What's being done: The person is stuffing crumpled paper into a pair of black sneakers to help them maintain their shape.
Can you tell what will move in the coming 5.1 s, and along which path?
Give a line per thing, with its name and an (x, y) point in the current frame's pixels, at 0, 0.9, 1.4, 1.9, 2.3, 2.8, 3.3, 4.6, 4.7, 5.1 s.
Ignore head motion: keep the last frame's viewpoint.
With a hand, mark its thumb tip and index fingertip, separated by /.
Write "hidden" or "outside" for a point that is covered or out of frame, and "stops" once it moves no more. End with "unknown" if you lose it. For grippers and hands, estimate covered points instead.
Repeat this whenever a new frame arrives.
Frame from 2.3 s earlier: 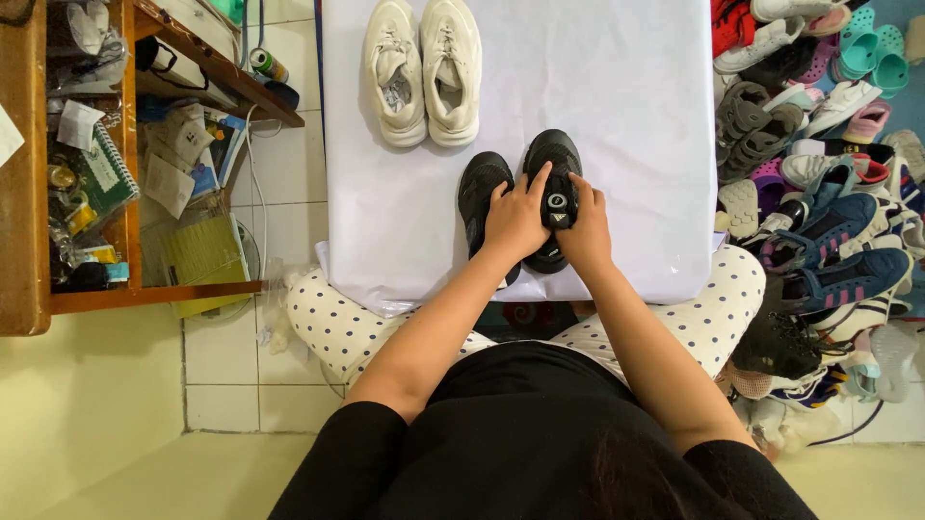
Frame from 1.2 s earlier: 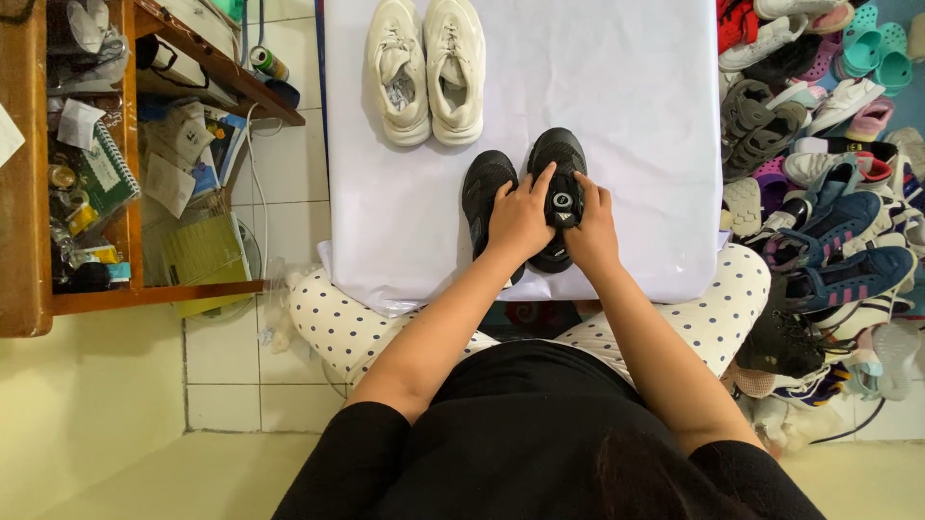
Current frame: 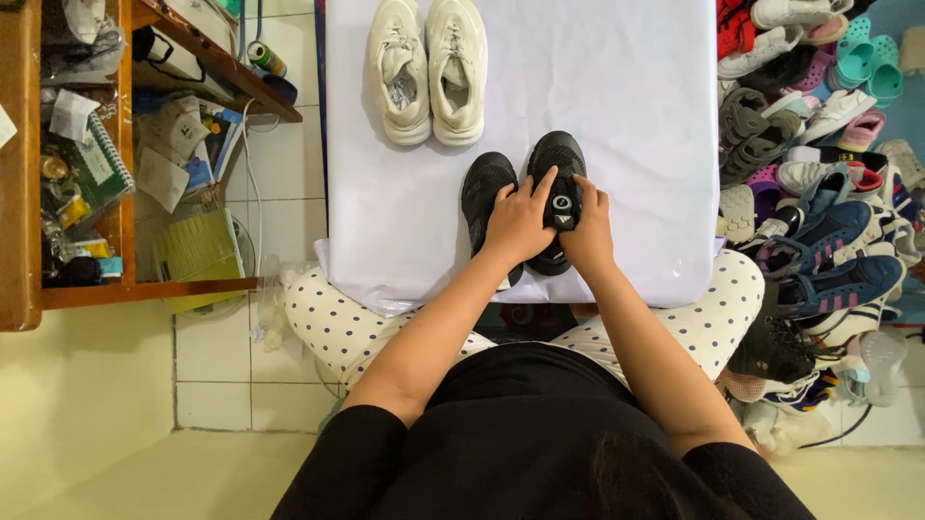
black sneaker: (555, 202) (555, 202) (557, 202) (558, 202) (556, 203) (556, 202) (558, 202) (614, 181) stops
black sneaker: (484, 212) (484, 212) (484, 212) (484, 212) (484, 212) (493, 223) (495, 223) (505, 217) stops
left hand: (547, 228)/(555, 167) (549, 224)/(557, 165) (548, 216)/(546, 160) (541, 217)/(536, 160) (551, 229)/(542, 174) (504, 266)/(480, 207) (487, 254)/(482, 200) (489, 248)/(485, 201) (490, 247)/(485, 201) (497, 252)/(483, 195)
right hand: (567, 234)/(575, 179) (571, 235)/(577, 180) (569, 229)/(576, 180) (563, 235)/(584, 178) (566, 232)/(585, 185) (562, 231)/(586, 185) (564, 226)/(590, 186) (628, 189)/(642, 163) (634, 190)/(644, 162) (610, 220)/(600, 186)

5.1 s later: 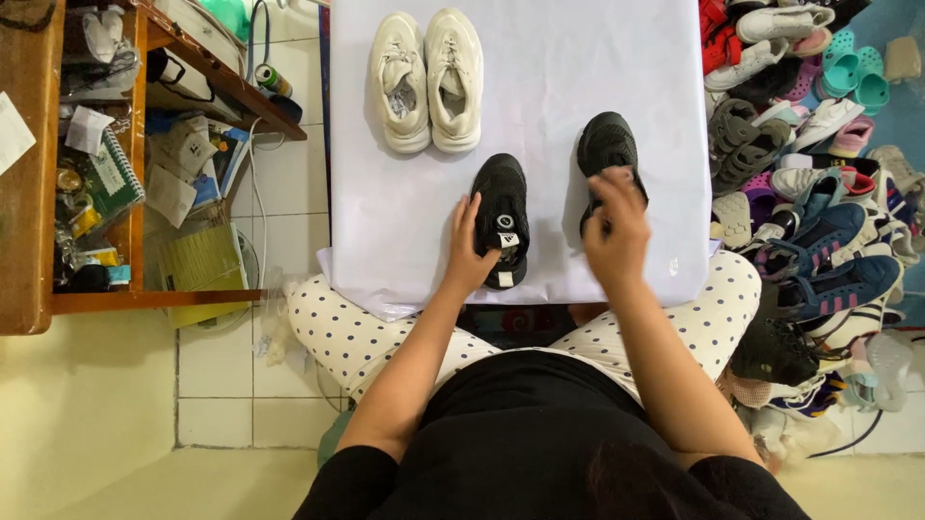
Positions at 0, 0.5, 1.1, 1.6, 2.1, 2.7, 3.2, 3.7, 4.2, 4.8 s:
black sneaker: (500, 221) (503, 220) (524, 231) stops
left hand: (494, 252)/(480, 196) (499, 240)/(498, 198) (533, 238)/(527, 216) (529, 252)/(527, 213) (523, 259)/(528, 212) (528, 269)/(523, 207) (522, 255)/(522, 210) (529, 239)/(521, 215) (527, 249)/(519, 217) (521, 247)/(511, 188)
right hand: (602, 215)/(591, 181) (533, 247)/(527, 219) (544, 240)/(536, 206) (542, 251)/(554, 190) (552, 248)/(540, 206) (547, 239)/(550, 205) (541, 239)/(544, 206) (542, 244)/(537, 201) stops

